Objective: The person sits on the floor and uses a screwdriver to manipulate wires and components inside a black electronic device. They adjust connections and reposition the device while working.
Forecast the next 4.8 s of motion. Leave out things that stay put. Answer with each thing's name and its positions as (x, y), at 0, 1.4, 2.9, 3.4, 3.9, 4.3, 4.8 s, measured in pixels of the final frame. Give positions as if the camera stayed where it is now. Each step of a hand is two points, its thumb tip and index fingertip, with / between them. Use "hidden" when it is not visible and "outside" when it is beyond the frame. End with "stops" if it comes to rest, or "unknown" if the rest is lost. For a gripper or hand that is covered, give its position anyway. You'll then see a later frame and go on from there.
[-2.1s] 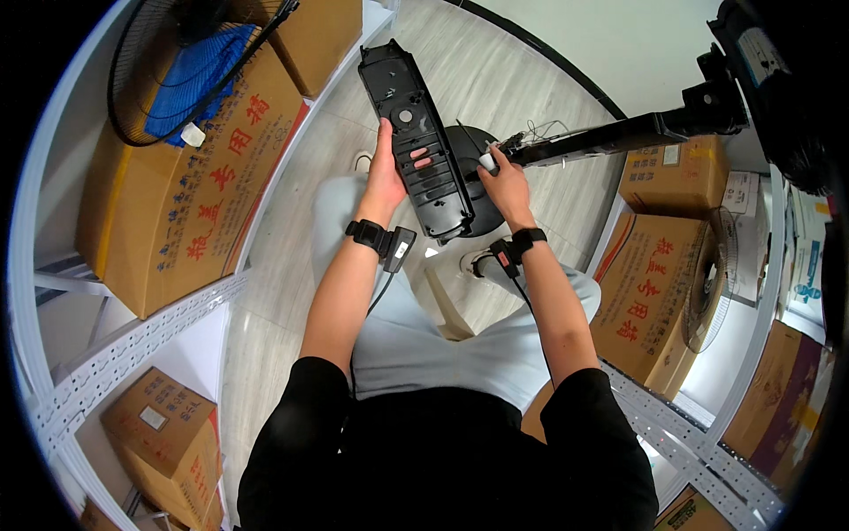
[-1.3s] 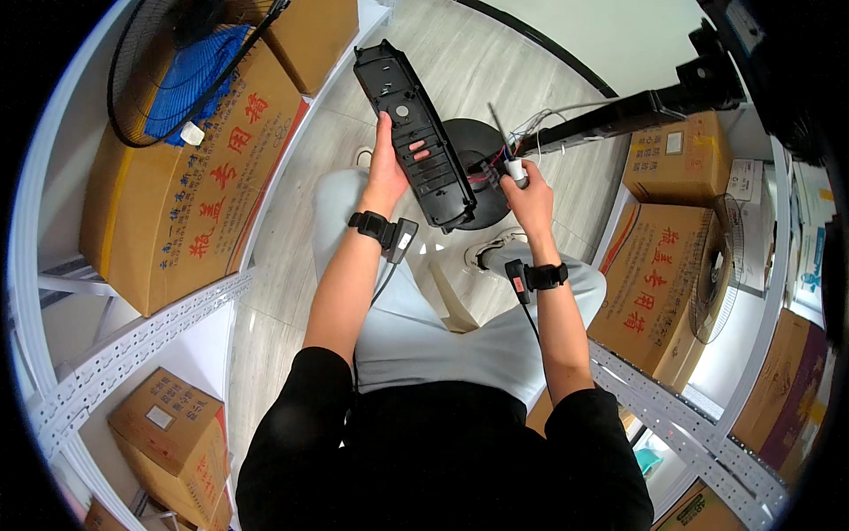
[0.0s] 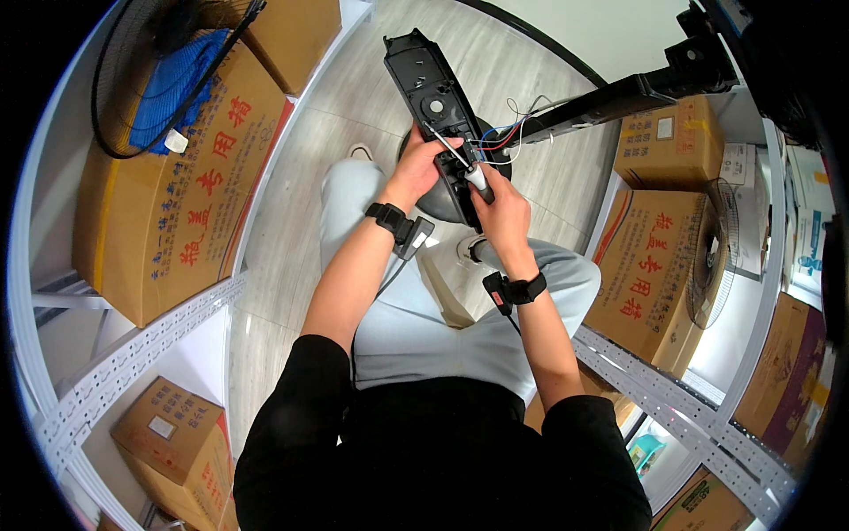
black plastic fan control panel housing: (443, 129) (436, 146) (445, 136) stops
gray-handled screwdriver: (475, 177) (478, 108) (519, 119) (458, 119) (491, 104) (484, 114) (487, 114)
round white timer with red wires: hidden hidden (450, 122) (445, 120) (451, 104) (449, 117) (450, 115)
left hand: (457, 140)/(445, 112) (449, 155)/(438, 136) (443, 127)/(442, 117) (449, 132)/(445, 119) (433, 121)/(444, 116) (417, 115)/(450, 116) (420, 116)/(449, 114)
right hand: (473, 189)/(479, 166) (474, 117)/(482, 125) (494, 116)/(491, 121) (455, 130)/(449, 104) (459, 107)/(468, 100) (456, 116)/(464, 112) (459, 115)/(468, 112)

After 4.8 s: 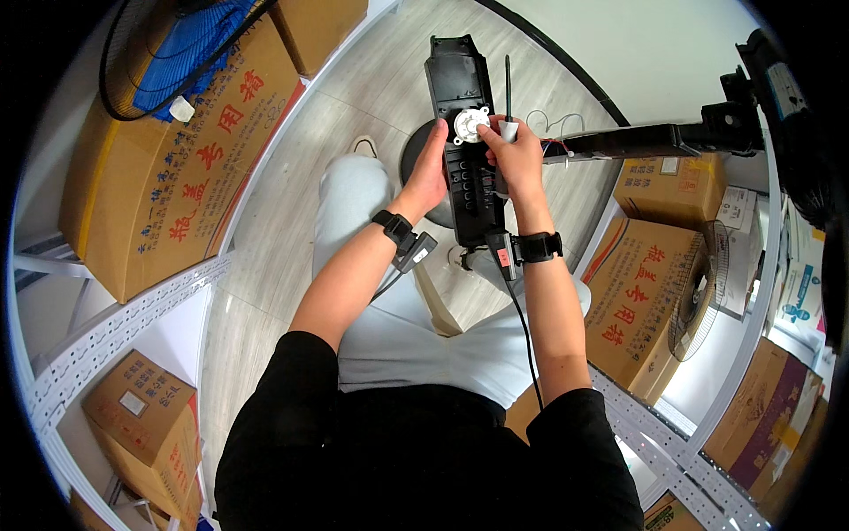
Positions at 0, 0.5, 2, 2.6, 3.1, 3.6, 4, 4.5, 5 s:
gray-handled screwdriver: (508, 130) (502, 134) (524, 159) (509, 142) (503, 143) (518, 186) (510, 197) (502, 195) (500, 199)
left hand: (441, 120)/(468, 123) (459, 131)/(458, 121) (458, 129)/(454, 118) (464, 134)/(457, 122) (467, 134)/(459, 122) (461, 131)/(418, 95) (455, 128)/(455, 108) (456, 129)/(465, 127) (455, 130)/(464, 130)
right hand: (481, 126)/(490, 124) (476, 128)/(498, 122) (502, 167)/(511, 142) (510, 162)/(520, 137) (507, 161)/(515, 137) (516, 206)/(527, 177) (507, 217)/(518, 187) (500, 217)/(510, 186) (500, 219)/(508, 189)

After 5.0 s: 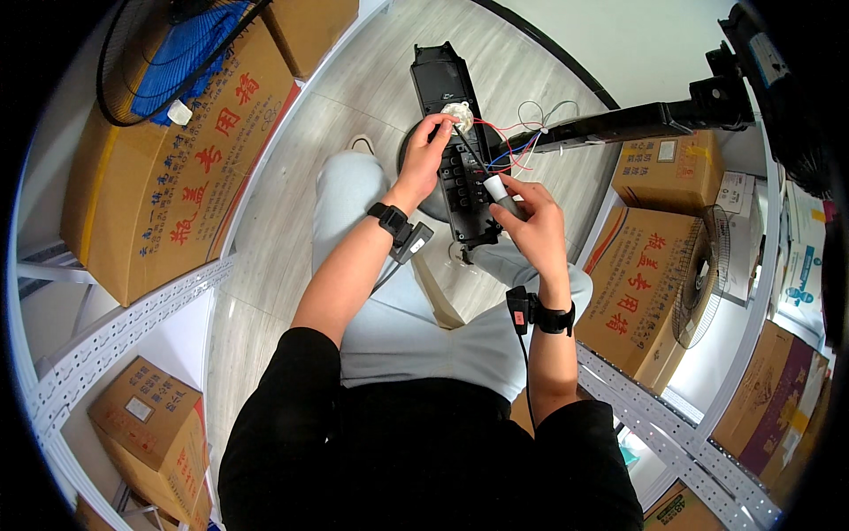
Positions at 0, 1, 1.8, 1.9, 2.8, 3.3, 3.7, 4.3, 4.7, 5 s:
gray-handled screwdriver: (495, 187) (501, 185) (526, 169) (529, 174) (503, 168) (493, 152) (487, 149) (486, 134) stops
left hand: (448, 122)/(457, 122) (451, 123)/(461, 124) (447, 122)/(456, 105) (447, 122)/(454, 103) (437, 114)/(456, 100) (436, 114)/(460, 103) (436, 113)/(460, 101) stops
right hand: (496, 207)/(503, 178) (504, 206)/(509, 177) (539, 206)/(545, 185) (546, 209)/(553, 189) (523, 195)/(534, 176) (518, 172)/(520, 150) (511, 164)/(515, 143) (506, 132)/(529, 101) (501, 129)/(531, 107) (500, 134)/(520, 110)

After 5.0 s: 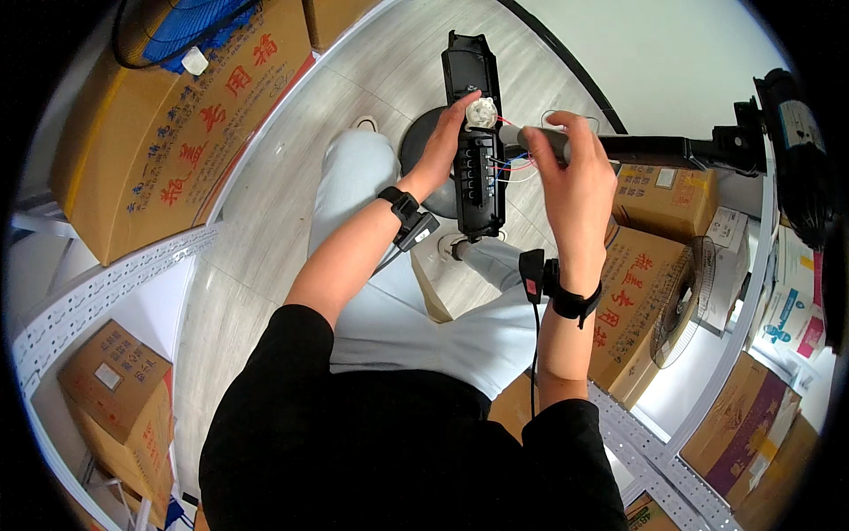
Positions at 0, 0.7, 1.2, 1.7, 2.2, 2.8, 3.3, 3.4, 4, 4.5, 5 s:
gray-handled screwdriver: (513, 135) (516, 145) (515, 140) (519, 141) (522, 141) (517, 141) (541, 119) (541, 117) (528, 118) (512, 115) (508, 115)
left hand: (459, 105)/(478, 94) (458, 105)/(482, 96) (459, 101)/(462, 81) (456, 105)/(461, 93) (457, 106)/(459, 92) (458, 104)/(462, 97) (464, 106)/(469, 104) stops
right hand: (532, 137)/(555, 118) (540, 157)/(555, 127) (534, 151)/(560, 135) (546, 151)/(569, 132) (546, 152)/(574, 131) (540, 155)/(558, 137) (559, 140)/(583, 129) (559, 140)/(583, 131) (545, 138)/(567, 127) (529, 135)/(549, 122) (523, 135)/(541, 122)

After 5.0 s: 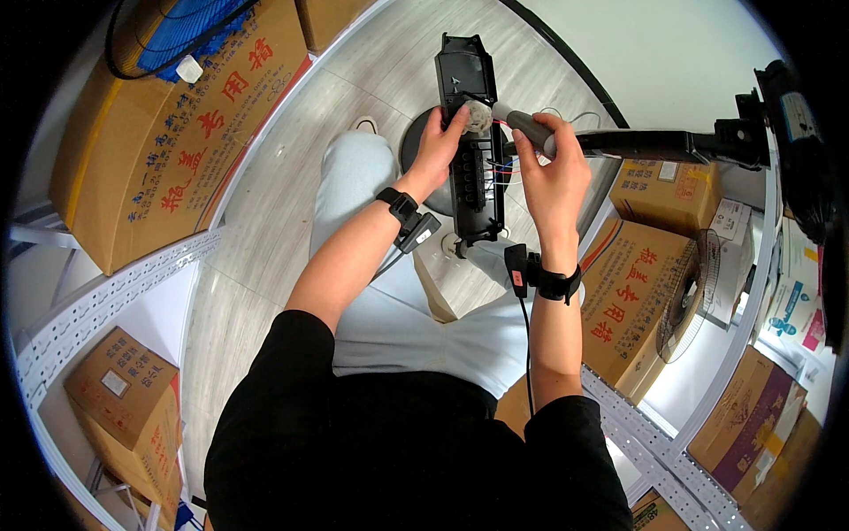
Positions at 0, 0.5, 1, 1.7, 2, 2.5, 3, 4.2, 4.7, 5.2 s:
gray-handled screwdriver: (505, 113) (521, 118) (530, 138) (530, 138) (530, 138) (530, 138) (529, 138) (544, 122) stops
left hand: (463, 108)/(465, 108) (462, 108)/(445, 83) (464, 108)/(472, 94) (472, 113)/(474, 104) (471, 114)/(471, 107) (473, 118)/(472, 109) (474, 119)/(473, 108) (479, 121)/(462, 88) (483, 127)/(463, 103) (486, 128)/(471, 101)
right hand: (521, 133)/(539, 119) (539, 141)/(560, 127) (553, 160)/(577, 146) unknown

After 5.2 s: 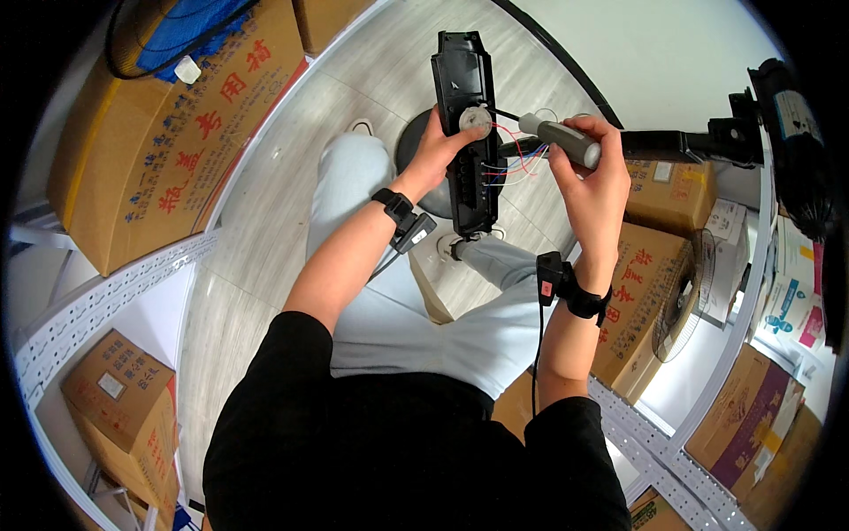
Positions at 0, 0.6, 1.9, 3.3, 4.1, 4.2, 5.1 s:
gray-handled screwdriver: (533, 125) (540, 128) (542, 126) (535, 123) (526, 112) (521, 113) (518, 116)
right hand: (552, 137)/(581, 123) (566, 144)/(595, 131) (568, 133)/(592, 126) (562, 142)/(581, 131) (551, 136)/(570, 124) (545, 136)/(563, 124) (541, 138)/(559, 129)

